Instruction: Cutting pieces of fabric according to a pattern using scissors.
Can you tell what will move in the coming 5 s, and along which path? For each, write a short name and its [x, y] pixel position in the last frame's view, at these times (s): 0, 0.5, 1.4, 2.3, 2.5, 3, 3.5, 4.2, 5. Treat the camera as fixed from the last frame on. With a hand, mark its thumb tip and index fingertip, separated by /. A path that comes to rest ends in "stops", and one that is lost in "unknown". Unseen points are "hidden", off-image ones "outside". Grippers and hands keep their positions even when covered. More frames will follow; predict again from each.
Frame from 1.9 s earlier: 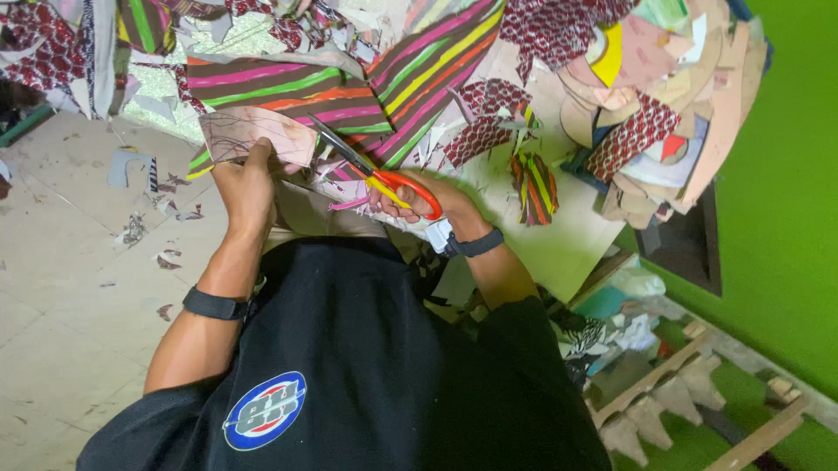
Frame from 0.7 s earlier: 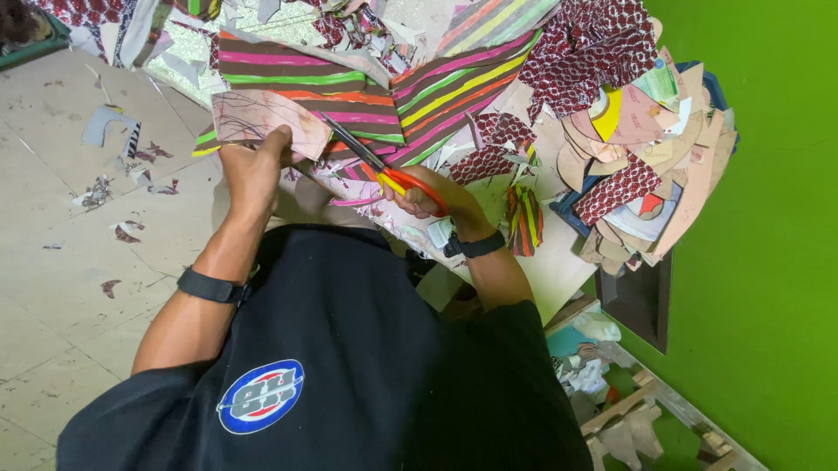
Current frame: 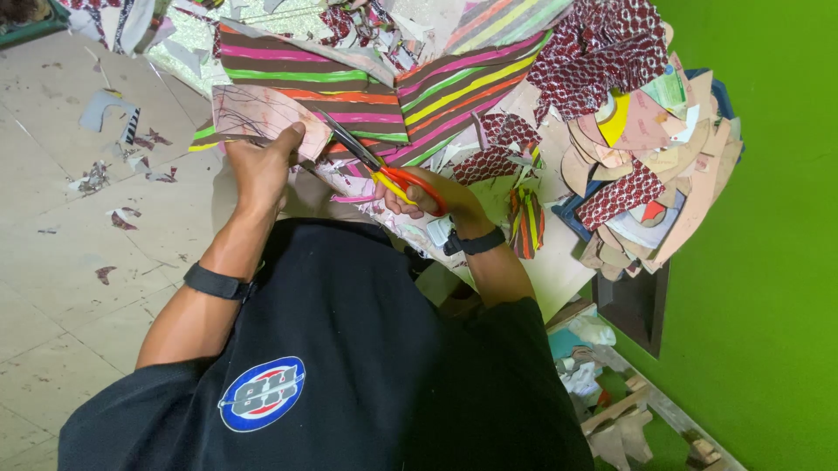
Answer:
orange and yellow handled scissors: [381, 169] [379, 167] [378, 167] [373, 166] [373, 163] [379, 167] [375, 163] [369, 163] [363, 163]
right hand: [412, 192]/[379, 196] [413, 187]/[381, 197] [415, 192]/[382, 197] [412, 189]/[380, 197] [393, 190]/[383, 193] [418, 185]/[384, 200] [412, 183]/[382, 194] [397, 186]/[381, 194] [386, 191]/[382, 196]

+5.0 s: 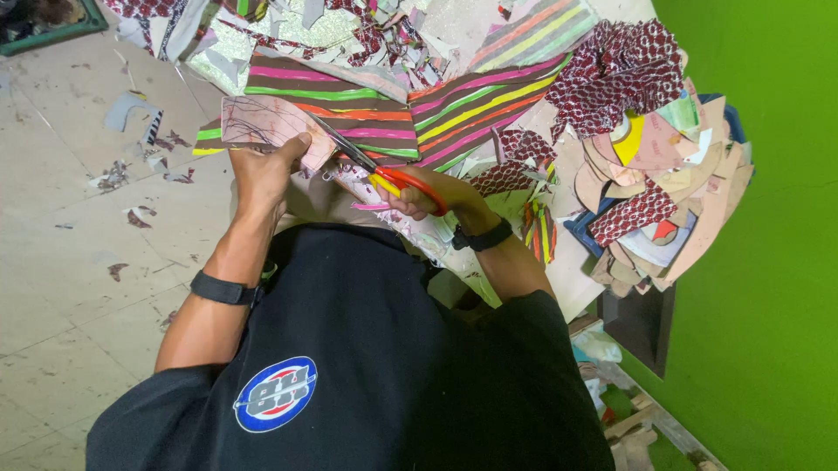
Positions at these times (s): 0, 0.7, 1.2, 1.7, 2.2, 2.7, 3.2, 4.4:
right hand: [393, 197]/[388, 203] [401, 194]/[384, 200] [415, 194]/[380, 204] [411, 196]/[373, 205] [415, 204]/[382, 208] [405, 201]/[374, 201] [399, 201]/[375, 199] [411, 185]/[385, 196]

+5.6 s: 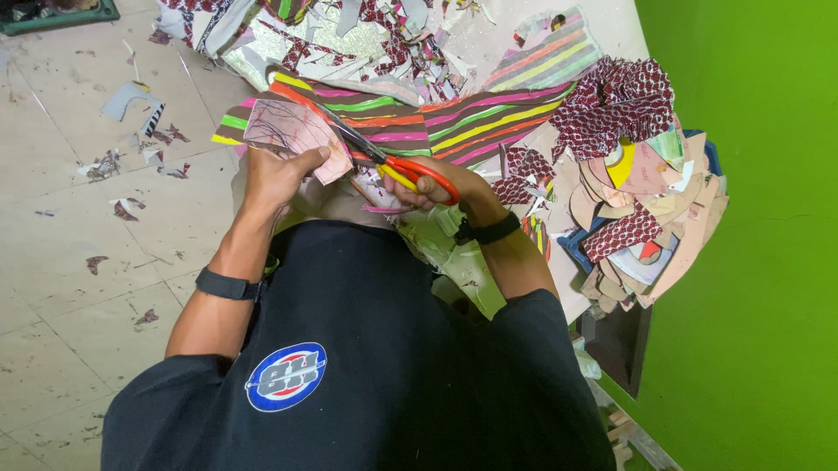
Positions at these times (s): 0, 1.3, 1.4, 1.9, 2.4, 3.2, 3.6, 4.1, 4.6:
orange and yellow handled scissors: [381, 158] [383, 159] [383, 160] [381, 159] [384, 159] [386, 162] [436, 176] [498, 212] [497, 272]
pink curved pattern template: [297, 133] [295, 133] [296, 134] [297, 135] [298, 134] [303, 133] [312, 126] [366, 132] [398, 153]
large brown fabric with bright stripes: [423, 126] [425, 124] [424, 124] [426, 123] [426, 124] [428, 127] [435, 138] [467, 189] [455, 214]
left hand: [325, 153]/[312, 126] [323, 160]/[307, 120] [324, 162]/[306, 118] [325, 161]/[308, 118] [324, 159]/[312, 124] [327, 161]/[315, 122] [334, 155]/[318, 108] [386, 166]/[381, 121] [415, 187]/[418, 155]
right hand: [430, 183]/[391, 192] [425, 185]/[399, 191] [429, 186]/[395, 192] [430, 181]/[393, 190] [430, 183]/[395, 190] [434, 185]/[393, 192] [433, 205]/[437, 189] [483, 228]/[498, 221] [479, 286]/[482, 262]

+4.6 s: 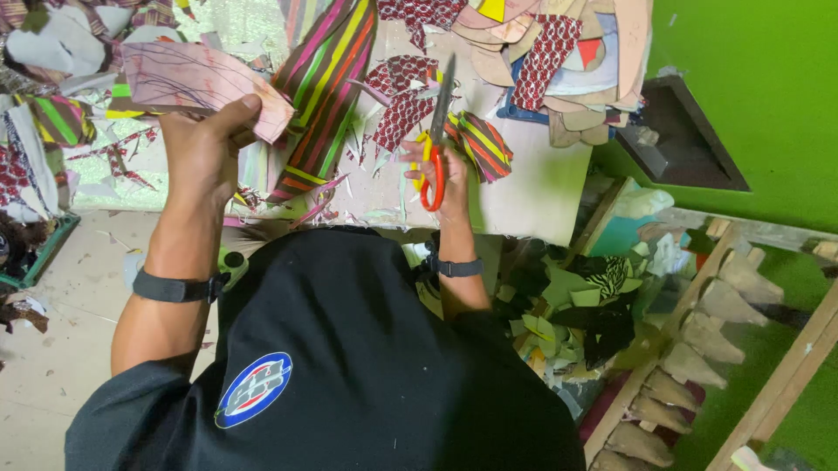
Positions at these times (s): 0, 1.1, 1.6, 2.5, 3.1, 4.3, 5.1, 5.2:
orange and yellow handled scissors: [435, 137] [411, 171] [404, 159] [426, 168] [350, 159] [408, 147] [374, 129] [369, 125]
pink curved pattern template: [207, 82] [256, 98] [319, 140] [351, 197] [313, 234] [352, 207] [341, 210] [332, 202]
large brown fabric with bright stripes: [318, 102] [323, 98] [336, 87] [316, 88] [255, 96] [309, 107] [278, 100] [273, 92]
left hand: [251, 101]/[232, 74] [271, 110]/[272, 91] [328, 156]/[330, 149] [268, 160]/[257, 153] [311, 210]/[344, 181] [351, 199]/[369, 178] [343, 200]/[354, 177] [331, 200]/[324, 176]
right hand: [425, 162]/[420, 143] [379, 186]/[387, 179] [356, 166]/[377, 161] [386, 196]/[403, 166] [340, 194]/[356, 167] [386, 185]/[403, 153] [356, 180]/[369, 144] [351, 174]/[370, 140]

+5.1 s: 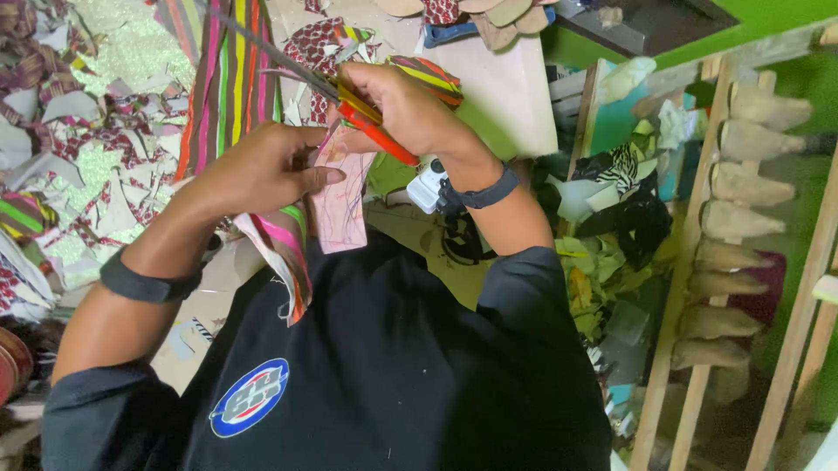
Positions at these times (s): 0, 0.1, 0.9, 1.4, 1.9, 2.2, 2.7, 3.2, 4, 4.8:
orange and yellow handled scissors: [335, 96] [331, 96] [362, 47] [380, 78] [384, 119] [374, 137] [314, 180] [333, 185] [320, 181] [316, 181]
pink curved pattern template: [339, 190] [329, 186] [300, 147] [326, 131] [324, 163] [308, 167] [261, 188] [258, 177] [220, 172] [213, 180]
large brown fabric with bright stripes: [236, 105] [230, 101] [239, 70] [290, 98] [276, 130] [267, 128] [272, 169] [262, 154] [248, 130] [230, 131]
left hand: [337, 179]/[340, 154] [327, 184]/[314, 166] [187, 82]/[211, 47] [286, 184]/[292, 182] [354, 181]/[362, 174] [318, 165]/[322, 155] [258, 182]/[261, 183] [232, 161]/[234, 164] [236, 175]/[225, 168] [223, 174]/[222, 172]
right hand: [340, 154]/[337, 113] [335, 151]/[339, 111] [336, 106]/[344, 84] [359, 111]/[375, 105] [362, 151]/[378, 146] [347, 167]/[360, 161] [302, 206]/[312, 200] [322, 208]/[334, 201] [324, 194]/[329, 202] [322, 192]/[331, 196]

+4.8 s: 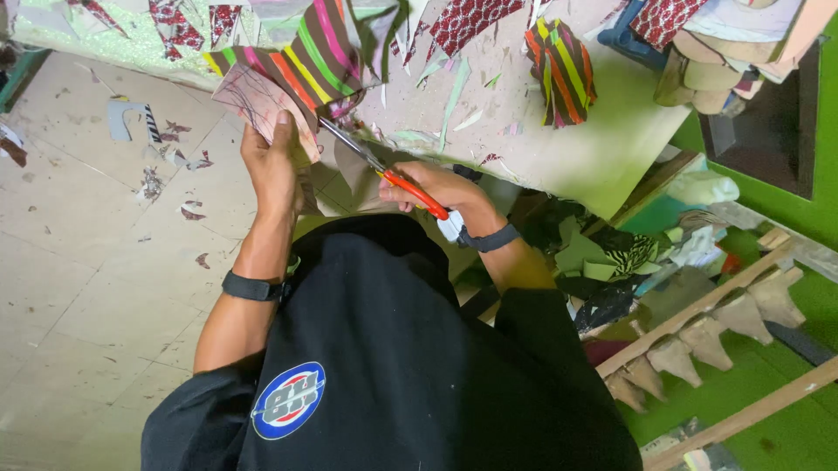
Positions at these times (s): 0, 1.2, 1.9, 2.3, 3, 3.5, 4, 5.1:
orange and yellow handled scissors: [382, 170] [362, 175] [364, 173] [361, 169] [358, 169] [344, 172] [342, 176] [338, 176]
pink curved pattern template: [268, 109] [261, 103] [264, 106] [253, 103] [236, 108] [231, 111] [233, 113] [243, 116]
large brown fabric with bright stripes: [321, 55] [321, 49] [323, 45] [320, 41] [301, 39] stops
left hand: [286, 112]/[283, 99] [280, 112]/[256, 87] [281, 114]/[258, 89] [276, 113]/[256, 84] [258, 116]/[234, 85] [255, 121]/[230, 92] [256, 120]/[232, 93] [264, 125]/[243, 98]
right hand: [383, 195]/[386, 191] [359, 205]/[362, 194] [361, 198]/[363, 195] [357, 203]/[363, 188] [363, 198]/[356, 182] [361, 216]/[347, 192] [357, 213]/[351, 200] [358, 213]/[351, 204]

